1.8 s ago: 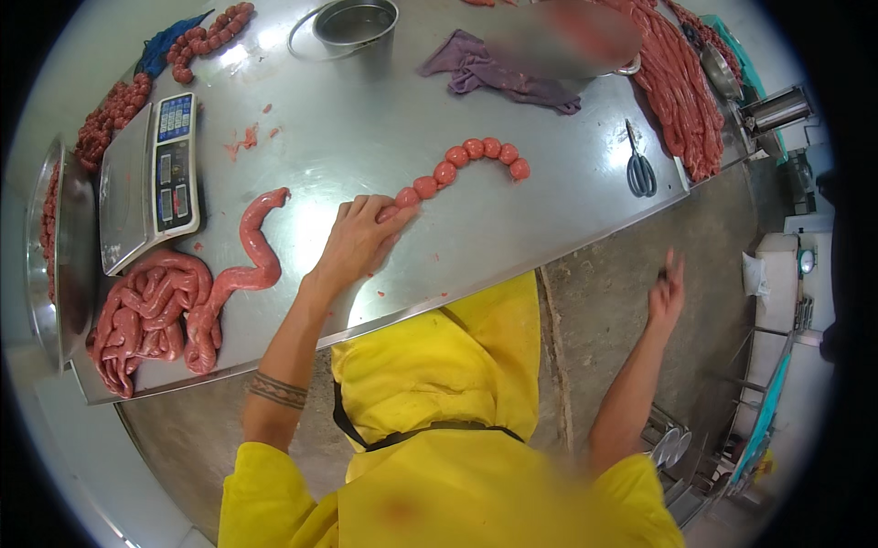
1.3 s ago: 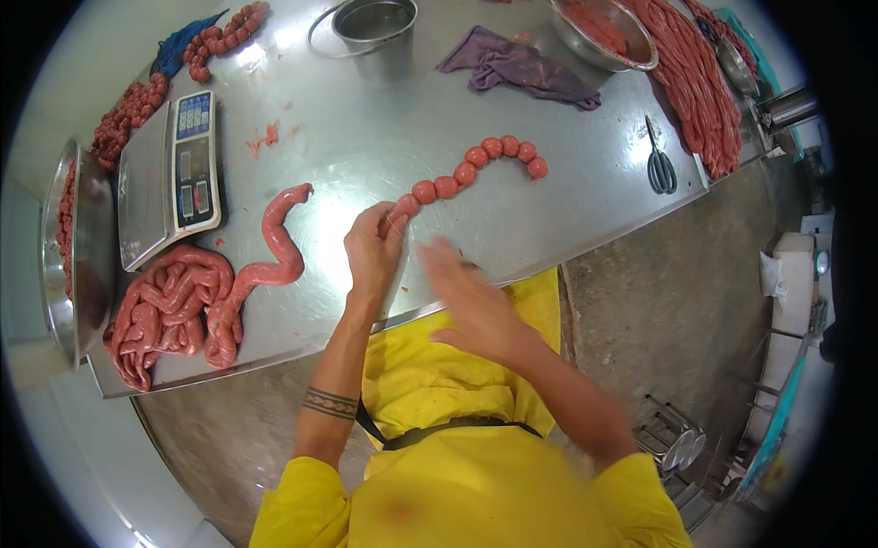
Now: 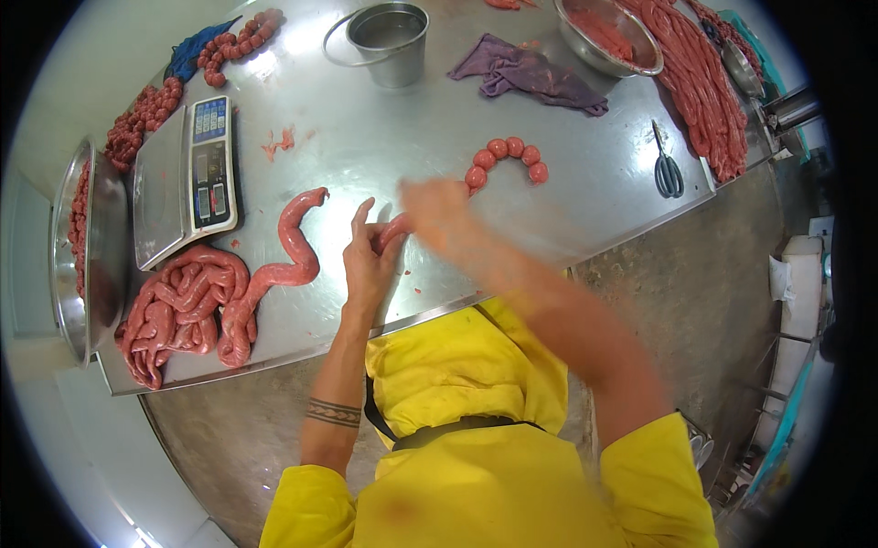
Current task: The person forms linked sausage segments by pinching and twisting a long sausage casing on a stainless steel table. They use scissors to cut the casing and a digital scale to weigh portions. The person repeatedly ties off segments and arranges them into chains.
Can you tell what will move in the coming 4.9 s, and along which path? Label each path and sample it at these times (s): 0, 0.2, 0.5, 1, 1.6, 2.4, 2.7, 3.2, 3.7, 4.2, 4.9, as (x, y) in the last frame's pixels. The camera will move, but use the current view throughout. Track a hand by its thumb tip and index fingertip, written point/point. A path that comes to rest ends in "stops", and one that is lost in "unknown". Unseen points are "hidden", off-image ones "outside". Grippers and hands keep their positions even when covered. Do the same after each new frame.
chain of round sausage links: (476, 175) (476, 177) (476, 174) (480, 168) (480, 165) (518, 148) (518, 148) (518, 148) (483, 164) (468, 162) (497, 154)
thin white string: hidden hidden (622, 375) (565, 299) (529, 241) (574, 237) (586, 236) (500, 240) hidden hidden hidden
left hand: (400, 234)/(380, 208) (399, 229)/(386, 220) (417, 233)/(417, 225) (413, 247)/(419, 235) (406, 219)/(401, 219) (545, 28)/(533, 7) (606, 85)/(603, 70) (371, 194)/(340, 184) (398, 206)/(404, 216) (376, 237)/(382, 231) (290, 213)/(294, 206)
right hand: (426, 220)/(430, 202) (510, 352)/(497, 311) (651, 371)/(645, 367) (649, 342)/(646, 341) (429, 203)/(410, 182) (575, 281)/(573, 248) (577, 267)/(575, 249) (521, 269)/(507, 258) (632, 293)/(623, 286) (660, 299)/(657, 292) (544, 148)/(546, 135)

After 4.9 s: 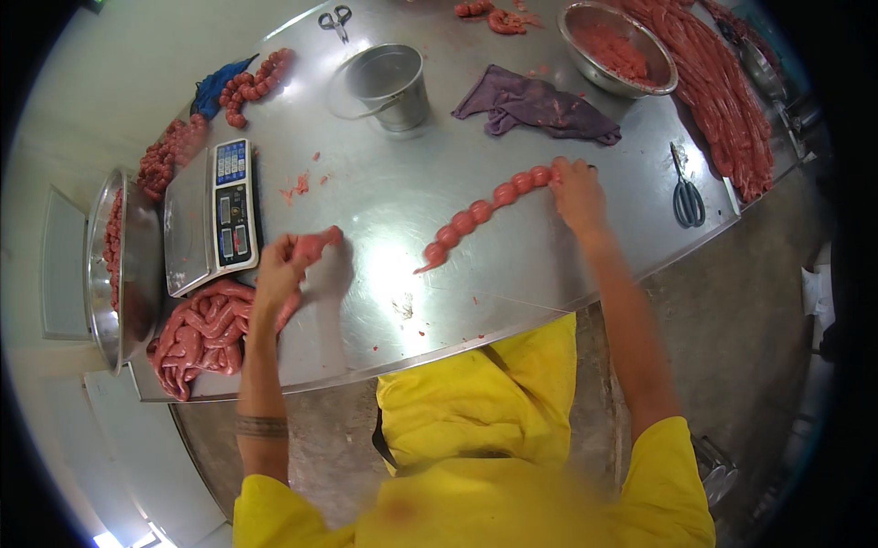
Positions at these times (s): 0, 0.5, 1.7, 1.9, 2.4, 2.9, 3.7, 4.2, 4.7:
chain of round sausage links: (503, 195) (533, 183) stops
long stuffed sausage casing: (285, 310) (283, 295) (292, 265) (292, 265) (292, 265) (273, 361) (265, 311) (285, 275) (291, 268)
thin white string: hidden (480, 307) (517, 276) (523, 270) (497, 310) hidden hidden hidden (493, 296)
scrap of sausage meat: hidden hidden (369, 316) (469, 91) hidden hidden hidden hidden hidden
left hand: (306, 255)/(309, 248) (333, 225)/(332, 212) (355, 288)/(377, 297) (441, 86)/(466, 80) (363, 206)/(348, 186) (316, 329)/(309, 322) (311, 258)/(299, 246) (403, 204)/(384, 177) (435, 213)/(433, 184)
right hand: (555, 183)/(557, 169) (476, 198)/(479, 168) (503, 133)/(509, 100) (531, 145)/(532, 112) (514, 197)/(508, 182) (282, 327)/(276, 302) (415, 213)/(414, 208) (418, 239)/(422, 244) (557, 316)/(563, 305)

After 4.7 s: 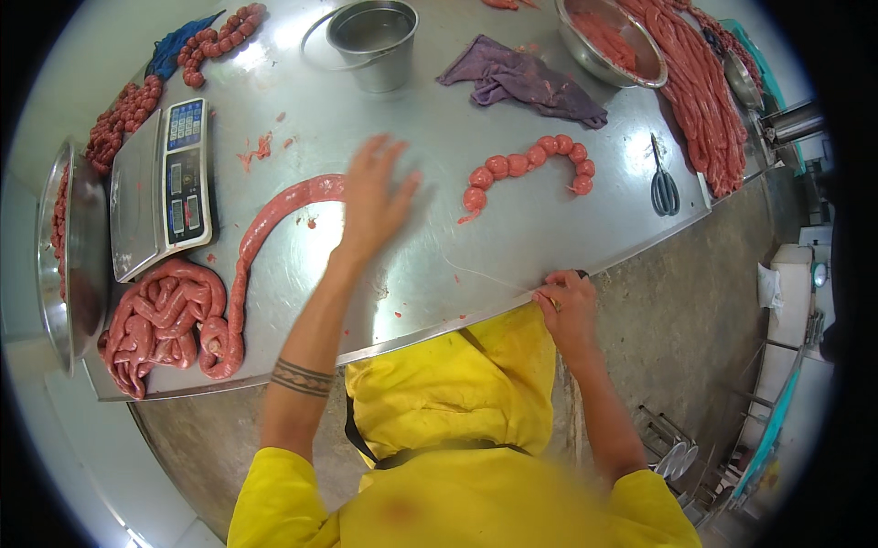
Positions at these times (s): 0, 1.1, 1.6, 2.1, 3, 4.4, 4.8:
chain of round sausage links: (536, 156) (536, 156) (525, 154) (507, 164) (507, 164) (500, 178) (493, 178)
long stuffed sausage casing: (250, 244) (250, 251) (258, 252) (265, 259) (251, 274) (263, 264) (258, 270)
thin white string: (487, 275) (464, 223) (550, 189) hidden hidden hidden (527, 276)
left hand: (413, 183)/(413, 152) (365, 212)/(366, 235) (392, 200)/(386, 203) (410, 216)/(411, 219) (415, 225)/(437, 221) (406, 227)/(424, 240) (405, 229)/(417, 244)
right hand: (538, 296)/(544, 284) (499, 249)/(489, 255) (627, 197)/(625, 205) (620, 300)/(618, 295) (424, 205)/(421, 204) (423, 246)/(418, 243) (441, 247)/(440, 238)

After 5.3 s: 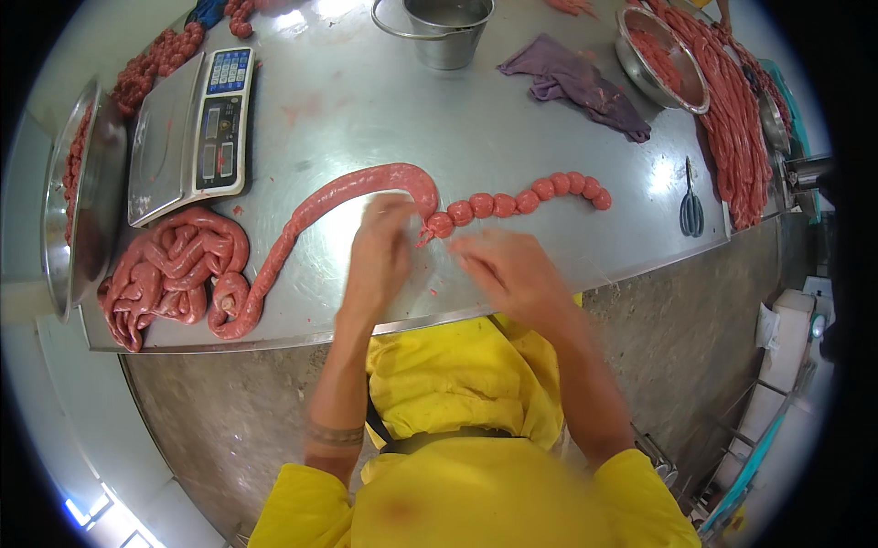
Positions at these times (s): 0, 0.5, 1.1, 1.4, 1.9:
chain of round sausage links: (527, 201) (527, 201) (526, 204) (526, 200) (505, 204)
thin white string: (525, 275) (447, 284) (449, 259) (482, 248) (532, 279)
left hand: (403, 241)/(421, 226) (395, 253)/(397, 242) (433, 239)/(414, 225) (410, 230)/(425, 236) (411, 237)/(428, 234)
right hand: (481, 242)/(471, 227) (467, 301)/(459, 301) (472, 268)/(460, 269) (518, 259)/(510, 266) (501, 227)/(498, 224)

